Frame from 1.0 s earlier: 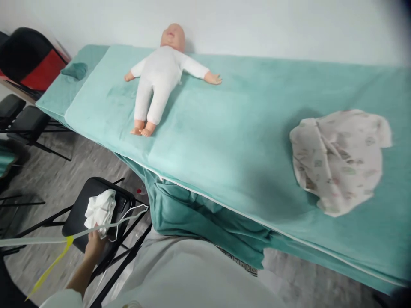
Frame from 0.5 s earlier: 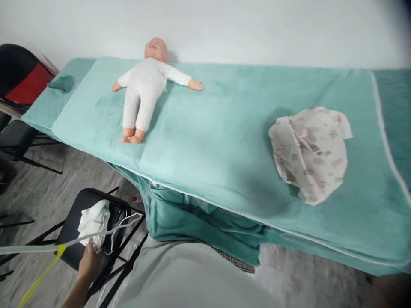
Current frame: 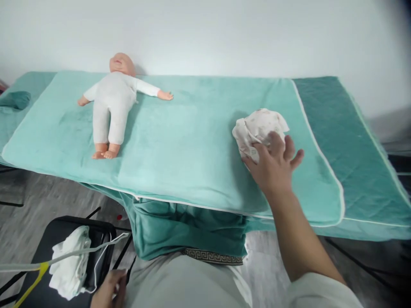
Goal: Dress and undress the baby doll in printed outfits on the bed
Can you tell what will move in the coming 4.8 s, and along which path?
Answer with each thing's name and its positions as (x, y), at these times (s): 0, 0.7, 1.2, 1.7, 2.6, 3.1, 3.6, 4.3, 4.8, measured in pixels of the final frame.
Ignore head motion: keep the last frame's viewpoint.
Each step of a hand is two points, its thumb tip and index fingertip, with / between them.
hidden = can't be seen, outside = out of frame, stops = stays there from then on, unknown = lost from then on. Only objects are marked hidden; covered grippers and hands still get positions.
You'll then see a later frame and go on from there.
printed baby shirt: (258, 133) (227, 130) (183, 121) (157, 131) (188, 132) (199, 135) (179, 148) (186, 145) (176, 150)
left hand: (132, 279)/(140, 272) (209, 125)/(206, 121) (161, 79)/(182, 91) (142, 104)/(142, 105) (185, 104)/(188, 100) (163, 115)/(175, 99) (172, 108)/(172, 117) (156, 124)/(165, 108) (146, 127)/(149, 124)
right hand: (249, 155)/(255, 148) (256, 99)/(238, 98) (203, 150)/(200, 140) unknown

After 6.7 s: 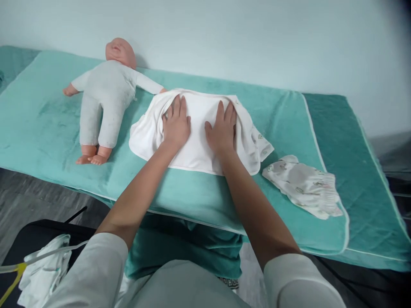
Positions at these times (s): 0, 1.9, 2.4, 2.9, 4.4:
baby doll with white cloth body: (109, 88) (117, 96) (194, 113) (210, 131) (208, 135)
printed baby shirt: (199, 133) (164, 133) (164, 133) (164, 133) (167, 136)
left hand: (185, 118)/(183, 98) (95, 102)/(105, 102) (182, 134)/(177, 117) (187, 139)/(189, 135) (145, 111)/(148, 111)
right hand: (209, 124)/(220, 104) (113, 64)/(121, 62) (206, 71)/(214, 59) (205, 94)/(208, 77) (172, 112)/(178, 111)

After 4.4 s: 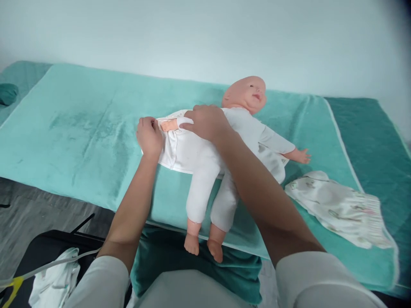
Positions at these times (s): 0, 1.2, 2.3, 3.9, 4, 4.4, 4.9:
baby doll with white cloth body: (222, 147) (225, 140) (218, 139) (208, 134) (208, 134) (212, 139) (206, 125)
printed baby shirt: (177, 147) (177, 125) (182, 121) (190, 132) (194, 141) (241, 152) (242, 154)
left hand: (154, 122)/(156, 122) (197, 123)/(195, 131) (222, 132)/(224, 131) (173, 130)/(178, 121) (201, 121)/(202, 110) (229, 117)/(232, 107) (246, 117)/(260, 113)
right hand: (182, 124)/(188, 121) (264, 124)/(261, 126) (230, 134)/(232, 119) unknown

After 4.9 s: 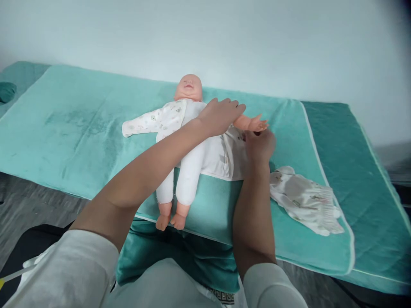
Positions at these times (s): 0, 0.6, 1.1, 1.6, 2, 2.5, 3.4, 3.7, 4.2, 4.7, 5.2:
baby doll with white cloth body: (189, 124) (182, 120) (182, 119) (183, 134) (183, 134) (183, 134) (183, 134) (188, 132) (193, 118) stops
printed baby shirt: (225, 152) (224, 150) (222, 145) (206, 121) (192, 128) (186, 127) (188, 128) (190, 124) (195, 112) (189, 114) (189, 114)
printed baby pants: (306, 200) (306, 200) (306, 200) (306, 200) (306, 200) (306, 200) (306, 200) (306, 200) (306, 200) (300, 192) (217, 170)
left hand: (223, 117)/(236, 114) (220, 120)/(219, 120) (224, 120)/(227, 112) (188, 91)/(192, 94) (178, 109)/(178, 109) (161, 162)/(162, 152) (152, 143)/(155, 141) (171, 130)/(171, 120) (168, 120)/(169, 120) (157, 121)/(159, 126) (166, 139)/(164, 121)
right hand: (244, 128)/(245, 134) (253, 122)/(258, 131) (239, 127)/(240, 116) (209, 153)/(203, 135) (194, 163)/(194, 147) (192, 153)/(194, 156) (215, 132)/(214, 140) unknown

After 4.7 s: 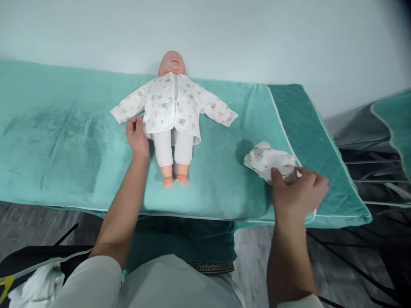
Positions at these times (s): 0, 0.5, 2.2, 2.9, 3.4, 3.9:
printed baby pants: (273, 163) (203, 154) (107, 199) (119, 172) (136, 171) (154, 174)
left hand: (139, 116)/(142, 121) (151, 129)/(145, 113) (79, 109)/(74, 117) (110, 107)/(116, 118) (133, 147)/(146, 131) (152, 170)/(160, 137)
right hand: (273, 169)/(286, 168) (188, 130)/(197, 125) unknown

